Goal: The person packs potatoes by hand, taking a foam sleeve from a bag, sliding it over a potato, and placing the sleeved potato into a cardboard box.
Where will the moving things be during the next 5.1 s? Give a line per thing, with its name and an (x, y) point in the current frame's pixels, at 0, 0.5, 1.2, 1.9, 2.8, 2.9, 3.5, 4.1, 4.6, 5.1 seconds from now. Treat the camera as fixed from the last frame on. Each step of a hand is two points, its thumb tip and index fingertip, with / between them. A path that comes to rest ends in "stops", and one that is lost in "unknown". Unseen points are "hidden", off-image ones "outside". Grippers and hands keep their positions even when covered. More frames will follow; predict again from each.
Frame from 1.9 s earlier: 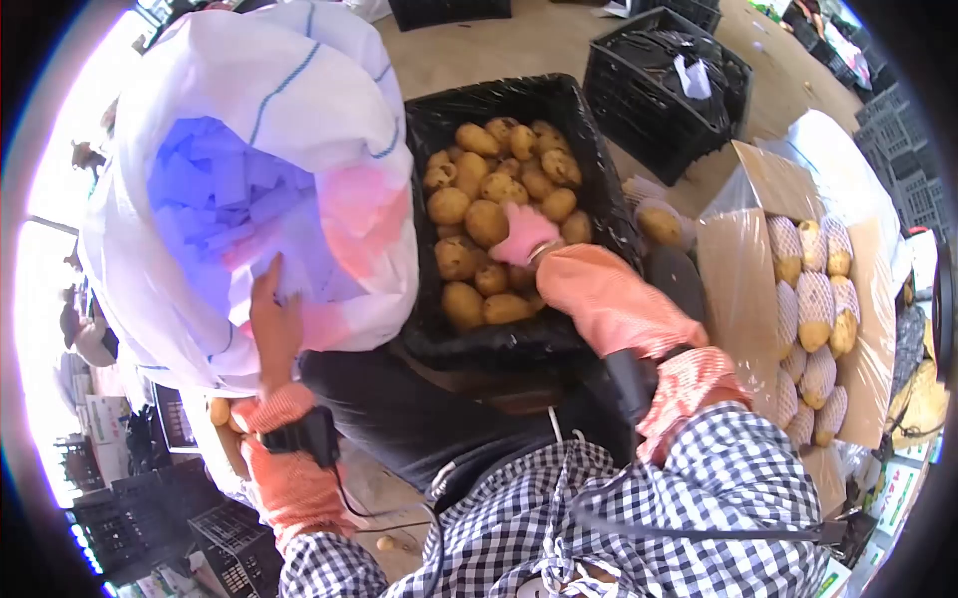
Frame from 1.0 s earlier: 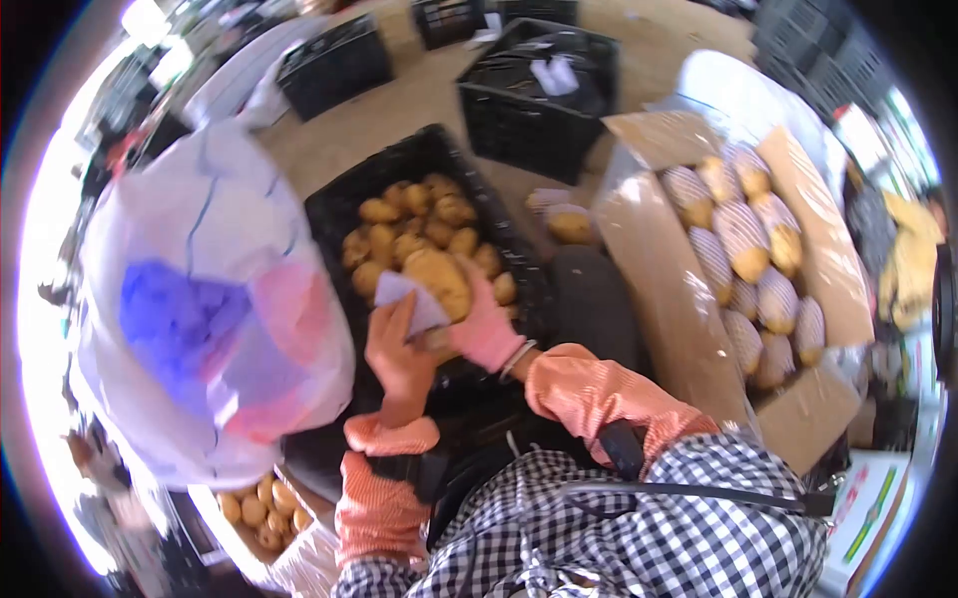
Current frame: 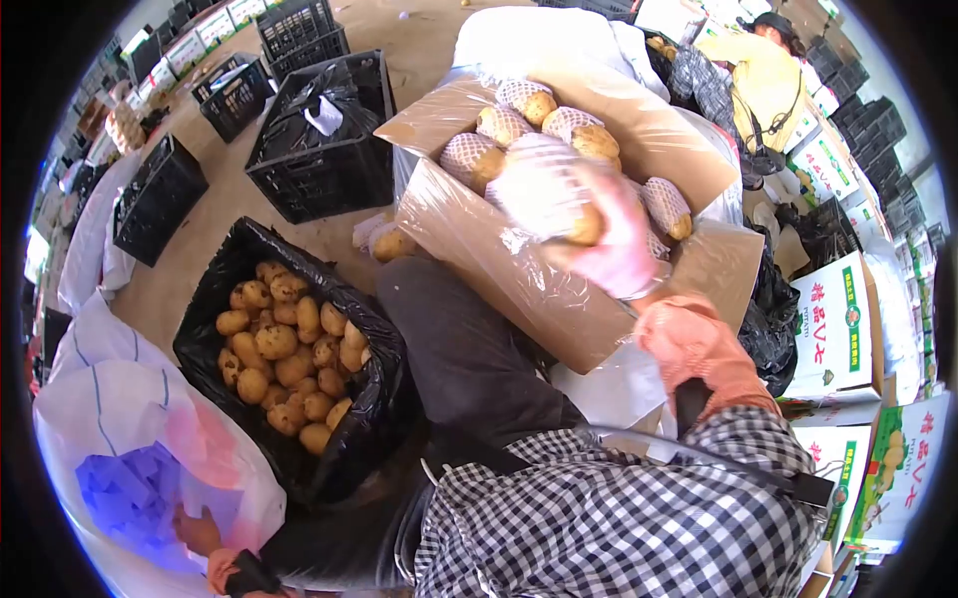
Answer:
large oval potato: (551, 194) (580, 228) stops
foam net sleeve: (539, 187) (571, 221) stops
large potato with a dark spot: hidden hidden hidden (279, 391) (252, 376) (262, 385) (342, 441) (654, 179) stops
foam net sleeve: hidden hidden hidden hidden (225, 403) (245, 407) (337, 438) (647, 174) stops
left hand: (198, 505)/(185, 502) (229, 522)/(195, 502) (185, 499)/(162, 485) (167, 495)/(155, 483) (233, 429)/(218, 411) (267, 429)/(245, 404) (327, 433)/(340, 414) (213, 548)/(186, 531) (207, 553)/(192, 538) (195, 504)/(162, 483)
right hand: (546, 256)/(566, 176) (431, 278)/(410, 238) (287, 422)/(260, 398) (295, 407)/(289, 369) (271, 401)/(253, 355) (280, 423)/(262, 357) (358, 440)/(310, 399) (661, 203)/(659, 163) (487, 185)/(474, 160) (337, 446)/(331, 428)

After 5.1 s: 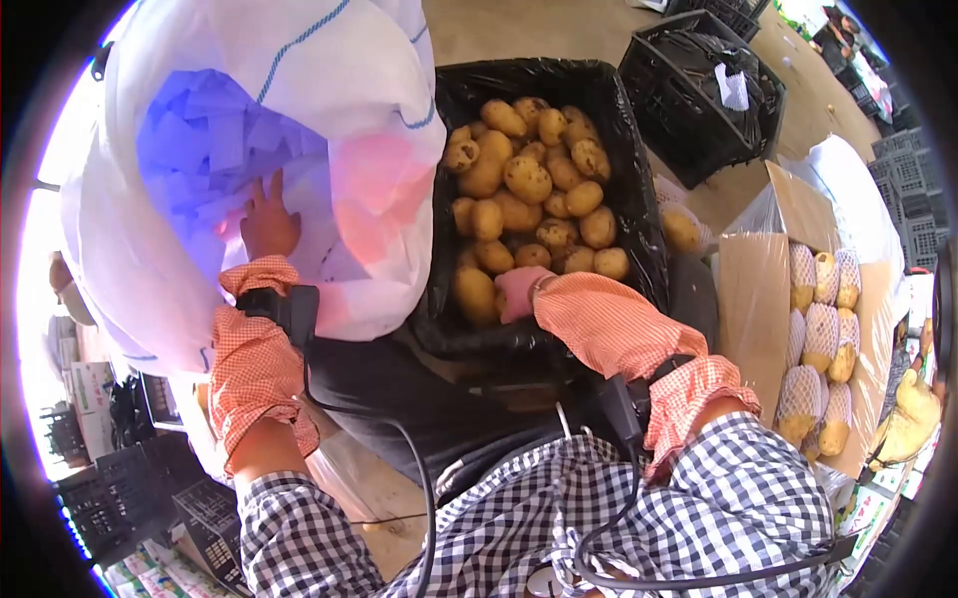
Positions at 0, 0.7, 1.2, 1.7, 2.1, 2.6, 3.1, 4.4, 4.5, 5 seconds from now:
large yellow potato: hidden (486, 177) (495, 178) (514, 225) (575, 288) (627, 327) (575, 384) (831, 418) stops
foam net sleeve: hidden hidden hidden (465, 188) (554, 238) (614, 321) (571, 365) (835, 408) stops
left hand: (292, 219)/(279, 169) (246, 203)/(248, 183) (231, 205)/(230, 188) (475, 208)/(452, 174) (567, 293)/(571, 252) (590, 339)/(603, 312) (527, 311)/(553, 310) (316, 212)/(310, 187) (303, 213)/(295, 190) (288, 204)/(279, 187)
right hand: (504, 320)/(506, 294) (489, 189)/(490, 152) (506, 196)/(524, 169) (553, 243)/(530, 187) (622, 357)/(622, 265) (618, 383)/(660, 312) (614, 403)/(594, 331) (856, 408)/(865, 400) (844, 379)/(852, 366) (541, 251)/(516, 219)

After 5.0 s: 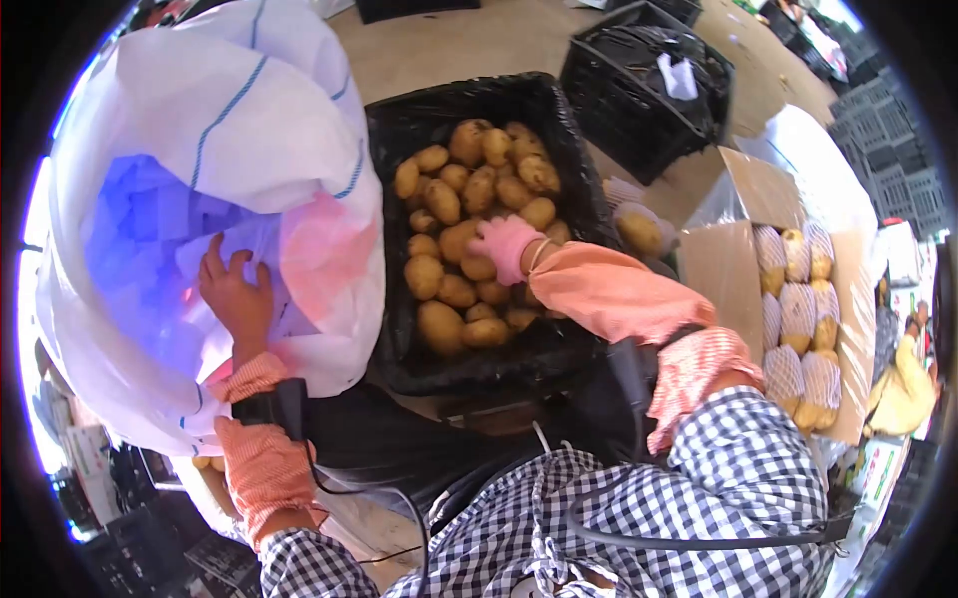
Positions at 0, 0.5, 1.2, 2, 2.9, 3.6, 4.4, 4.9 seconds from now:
oval yellow potato: (464, 239) (510, 282) (542, 375) (718, 398) (768, 433) stops
foam net sleeve: hidden (490, 299) (562, 386) (725, 403) (768, 430) stops
round blemished potato: hidden hidden hidden hidden (476, 248) (453, 235) (561, 308) (542, 332)
foam net sleeve: hidden hidden hidden hidden hidden hidden (505, 277) (481, 288)
left hand: (253, 266)/(242, 250) (502, 323)/(477, 277) (548, 347)/(568, 343) (618, 368)/(621, 363) (296, 241)/(268, 226) (291, 263)/(276, 252) (505, 295)/(503, 259) (456, 311)/(491, 286)
right hand: (503, 274)/(475, 246) (534, 323)/(544, 253) (608, 427)/(616, 355) (746, 450)/(760, 397) (789, 389)/(811, 380) (462, 246)/(457, 211) (609, 291)/(551, 273) (549, 357)/(533, 293)

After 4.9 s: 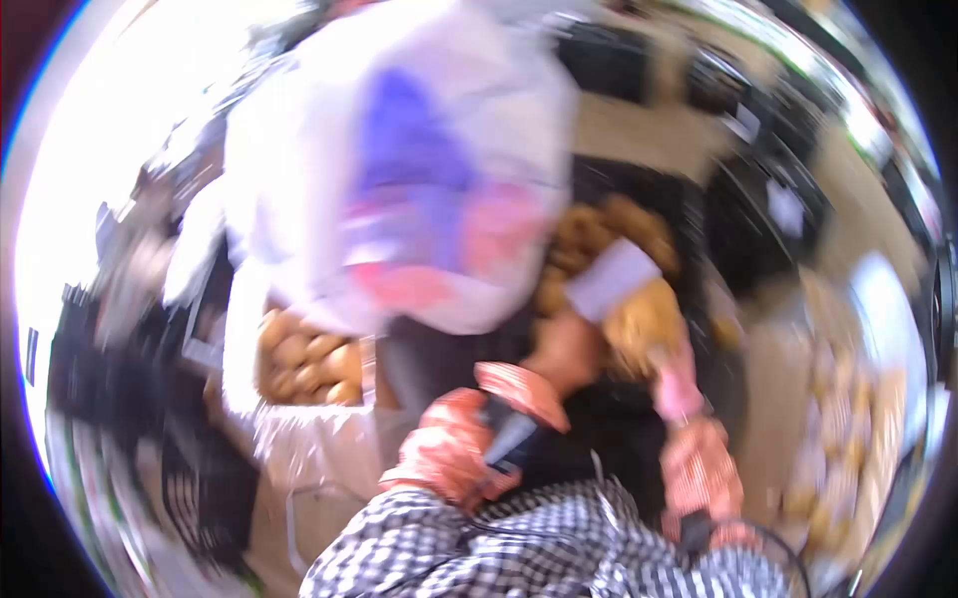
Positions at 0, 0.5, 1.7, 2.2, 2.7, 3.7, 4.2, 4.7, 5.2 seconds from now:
round blemished potato: (644, 324) (258, 342) hidden hidden hidden hidden hidden hidden hidden
long potato with dark patches: hidden hidden (649, 215) (631, 205) (619, 309) (635, 337) (707, 339) (831, 372) (825, 344)
foam net sleeve: (611, 280) hidden (590, 311) (567, 266) (608, 247) (618, 322) (715, 338) (834, 363) (833, 361)
left hand: (588, 287)/(617, 283) (247, 344)/(244, 324) (582, 307)/(577, 298) (557, 267)/(555, 255) (593, 247)/(603, 243) (609, 281)/(628, 294) (638, 328)/(640, 328) (454, 243)/(445, 229) (458, 227)/(447, 204)
right hand: (643, 344)/(644, 301) (515, 360)/(516, 296) (615, 221)/(627, 199) (637, 216)/(641, 195) (620, 327)/(607, 323) (652, 359)/(662, 332) (760, 356)/(735, 327) (843, 367)/(865, 361) (816, 340)/(837, 313)

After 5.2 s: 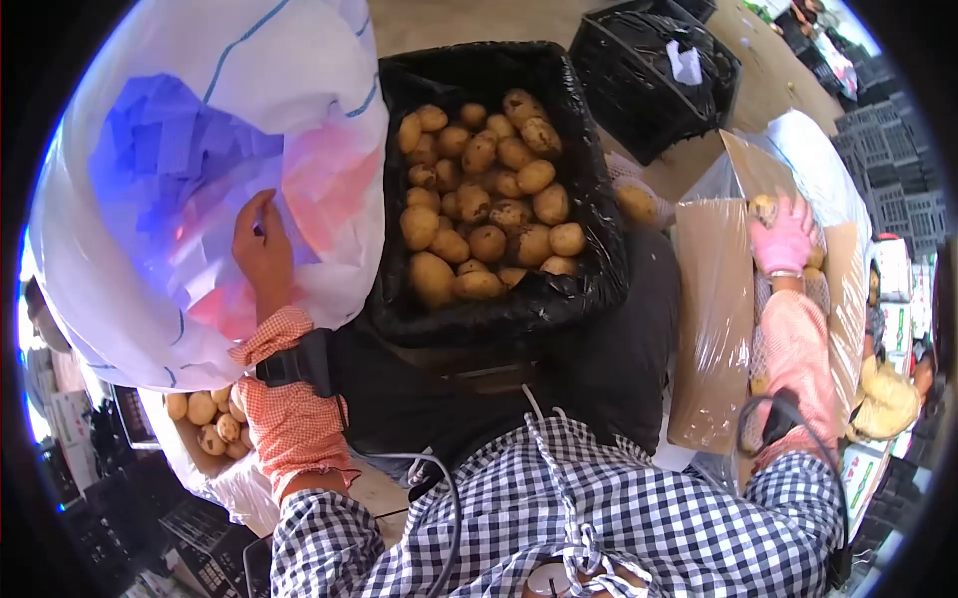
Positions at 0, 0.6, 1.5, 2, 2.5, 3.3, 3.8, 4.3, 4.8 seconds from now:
long potato with dark patches: (766, 217) (773, 240) stops
smooth oval potato: (433, 280) (428, 278) (524, 220) (594, 272) (863, 264) (811, 245) (808, 237) stops
foam net sleeve: hidden hidden (479, 251) (572, 258) (856, 246) (807, 233) stops
left hand: (278, 209)/(256, 189) (273, 193)/(246, 188) (485, 258)/(497, 231) (564, 302)/(564, 285) (507, 305)/(522, 284) (292, 206)/(280, 193) (276, 219)/(274, 187) (272, 195)/(270, 177) (223, 215)/(219, 207)
right hand: (758, 217)/(780, 188) (437, 293)/(426, 250) (529, 262)/(575, 200) (678, 280)/(645, 262) (897, 295)/(887, 279) (807, 269)/(828, 244) (540, 257)/(540, 243) (528, 224)/(527, 223) (521, 235)/(524, 221)

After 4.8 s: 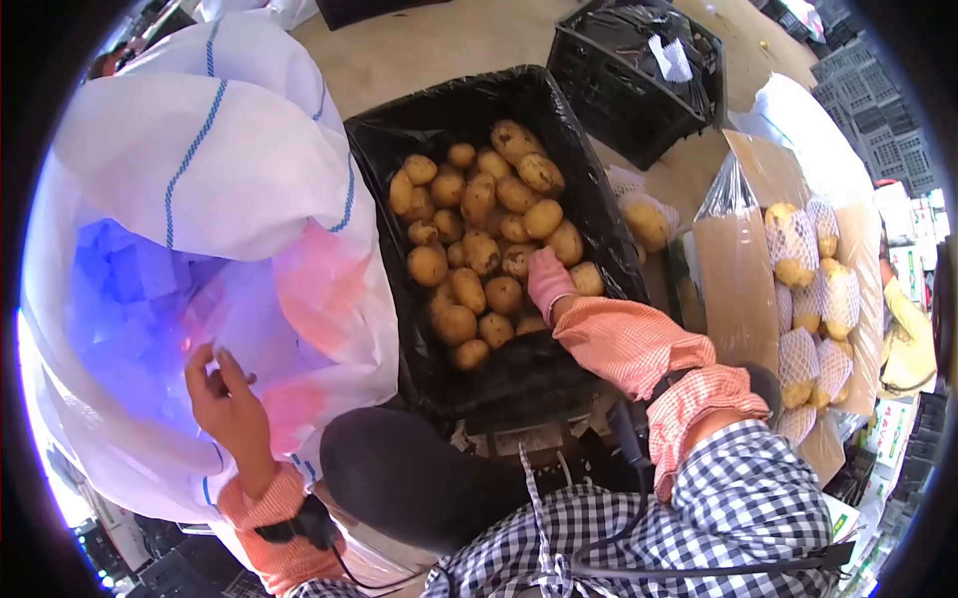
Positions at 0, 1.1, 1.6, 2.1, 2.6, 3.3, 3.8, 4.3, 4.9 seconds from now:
long dirt-marked potato: (563, 244) (500, 190) (574, 258) (620, 311) (832, 238) (813, 237) stops
foam net sleeve: hidden (386, 185) (557, 282) (609, 300) (834, 234) (816, 226) stops
plastic-lined cardboard box: (786, 299) (786, 299) (786, 299) (786, 299) (786, 299) (762, 309) (755, 308) (790, 341) (773, 323)
left hand: (224, 352)/(217, 343) (364, 238)/(355, 207) (565, 227)/(592, 228) (586, 267)/(615, 272) (611, 400)/(608, 388) (581, 450)/(582, 439) (609, 447)/(611, 439) (690, 424)/(697, 405) (686, 350)/(693, 334)
right hand: (531, 277)/(532, 261) (532, 186)/(519, 136) (599, 319)/(626, 241) (728, 364)/(690, 284) (834, 243)/(844, 217) (811, 483)/(816, 486) (793, 486)/(788, 475) (779, 472)/(786, 461) (761, 462)/(757, 450)

